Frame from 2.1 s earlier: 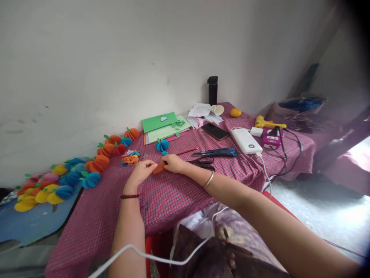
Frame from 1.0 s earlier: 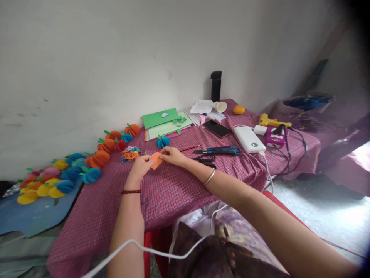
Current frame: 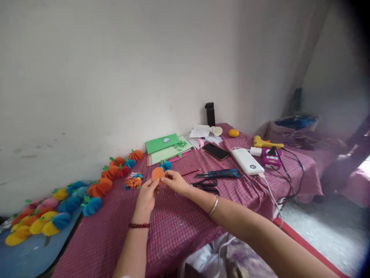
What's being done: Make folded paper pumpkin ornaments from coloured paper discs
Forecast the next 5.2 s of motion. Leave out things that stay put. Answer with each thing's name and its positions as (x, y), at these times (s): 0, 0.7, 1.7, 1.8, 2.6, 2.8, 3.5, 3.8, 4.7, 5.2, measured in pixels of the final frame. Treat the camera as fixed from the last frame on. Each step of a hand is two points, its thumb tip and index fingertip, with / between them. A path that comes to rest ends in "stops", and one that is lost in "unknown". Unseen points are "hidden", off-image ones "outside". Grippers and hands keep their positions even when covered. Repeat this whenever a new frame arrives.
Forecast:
orange paper discs: (158, 175) (154, 183) (160, 189) hidden hidden hidden hidden hidden hidden hidden
lilac paper template: hidden (158, 178) (160, 180) (160, 181) (163, 185) (164, 184) (160, 181) (151, 183) (148, 182) (144, 181)
black-handled scissors: (206, 185) (206, 185) (206, 185) (206, 185) (206, 185) (206, 185) (206, 185) (206, 185) (200, 185) (174, 180)
left hand: (161, 179)/(159, 181) (153, 178)/(153, 177) (162, 181)/(164, 184) (162, 183)/(163, 183) (163, 186)/(165, 188) (163, 187)/(165, 189) (166, 179)/(168, 175) (156, 178)/(159, 177) (155, 178)/(159, 180) (151, 177)/(153, 177)
right hand: (160, 179)/(163, 180) (163, 176)/(161, 179) (161, 180)/(167, 181) (163, 183)/(167, 183) (168, 187)/(168, 188) (167, 187)/(168, 188) (164, 185)/(166, 187) (179, 187)/(177, 186) (202, 185)/(195, 178) (173, 189)/(168, 173)

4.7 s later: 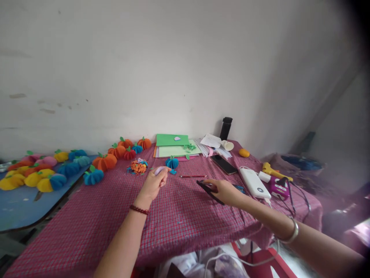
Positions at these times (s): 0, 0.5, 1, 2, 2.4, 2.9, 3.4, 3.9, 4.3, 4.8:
orange paper discs: hidden hidden hidden hidden (154, 171) hidden hidden hidden hidden (166, 175)
black-handled scissors: (207, 190) (188, 176) (180, 179) (183, 178) (182, 179) (182, 178) (182, 179) (181, 189) stops
left hand: (168, 169)/(170, 171) (164, 166)/(164, 167) (163, 171)/(162, 172) (165, 173)/(158, 176) (165, 172)/(157, 175) (166, 172)/(158, 174) (165, 167)/(164, 171) (158, 162)/(167, 166) (160, 163)/(168, 171) (173, 173)/(172, 170)
right hand: (209, 191)/(202, 182) (185, 184)/(180, 168) (180, 189)/(175, 172) (182, 189)/(176, 174) (182, 188)/(176, 174) (183, 186)/(176, 173) (183, 185)/(177, 176) (181, 182)/(176, 181) (168, 172)/(167, 169) (170, 174)/(170, 174)

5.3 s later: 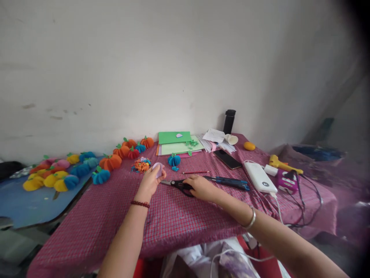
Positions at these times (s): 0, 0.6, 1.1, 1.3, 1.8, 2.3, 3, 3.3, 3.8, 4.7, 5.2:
lilac paper template: (157, 169) (154, 166) (158, 167) (158, 167) (155, 168) (155, 168) (155, 168) (156, 168) (160, 171) (167, 172) hidden
black-handled scissors: (180, 185) (183, 168) (183, 176) (183, 177) (182, 177) (183, 177) (183, 177) (182, 177) (179, 183) (183, 187) (183, 187)
left hand: (162, 165)/(163, 167) (160, 163)/(162, 165) (164, 166)/(162, 172) (164, 167)/(161, 173) (164, 166)/(162, 172) (163, 167)/(160, 173) (163, 168)/(160, 174) (163, 167)/(160, 173) (159, 164)/(165, 164) (162, 164)/(170, 167) (174, 171)/(173, 173)
right hand: (190, 190)/(183, 184) (182, 179)/(180, 164) (183, 188)/(177, 172) (185, 188)/(177, 173) (185, 186)/(177, 174) (190, 183)/(179, 171) (190, 182)/(179, 171) (190, 182)/(179, 172) (188, 187)/(180, 181) (171, 174)/(169, 174) (180, 170)/(172, 169)

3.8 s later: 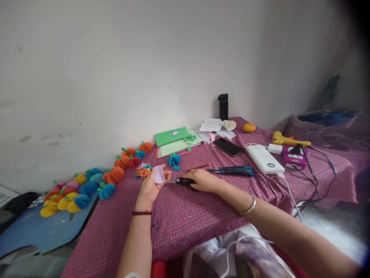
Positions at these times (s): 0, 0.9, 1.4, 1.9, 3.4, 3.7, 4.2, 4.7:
lilac paper template: (159, 175) (167, 174) hidden hidden (174, 174) (173, 175) hidden hidden
left hand: (157, 168)/(164, 166) (159, 167)/(169, 169) (172, 172)/(173, 174) (169, 172)/(166, 166) (171, 173)/(172, 168) (170, 171)/(171, 169) (173, 173)/(171, 173) (172, 173)/(171, 172)
right hand: (191, 185)/(182, 180) (171, 175)/(169, 176) (179, 170)/(170, 171) (177, 169)/(171, 167) (175, 168)/(171, 166) (174, 169)/(171, 167) (174, 172)/(170, 167) (175, 175)/(170, 165)

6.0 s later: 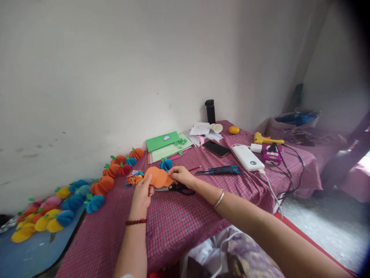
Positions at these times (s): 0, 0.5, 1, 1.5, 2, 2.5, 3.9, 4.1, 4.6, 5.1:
orange paper discs: (158, 178) (144, 178) (152, 177) (163, 176) (157, 177) (163, 176) stops
left hand: (155, 175)/(153, 181) (144, 177)/(141, 174) unknown
right hand: (172, 177)/(168, 176) (171, 180)/(163, 174) (169, 180)/(163, 175) (167, 173)/(165, 172) (166, 173)/(165, 173) (168, 174)/(165, 172) (165, 174)/(164, 177) (165, 175)/(164, 178) (165, 176)/(164, 177) (166, 174)/(164, 170)

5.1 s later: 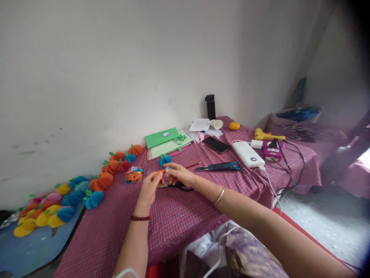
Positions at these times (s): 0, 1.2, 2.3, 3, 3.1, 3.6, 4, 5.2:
orange paper discs: (161, 175) (159, 175) (163, 174) (167, 176) (167, 176) (160, 176) (161, 174) (166, 181)
lilac paper template: (165, 176) hidden hidden hidden hidden (170, 187) (170, 187) (175, 176)
left hand: (163, 174)/(164, 177) (165, 177)/(165, 176) (160, 173)/(160, 170) (158, 171)/(164, 169) (165, 175)/(167, 170) (159, 172)/(159, 170) (158, 172)/(157, 171) (173, 180)/(174, 173)
right hand: (165, 170)/(163, 167) (165, 171)/(163, 167) (165, 173)/(166, 170) (166, 170)/(170, 171) (166, 171)/(170, 172) (164, 181)/(164, 177) (169, 178)/(170, 176) (171, 169)/(171, 168)

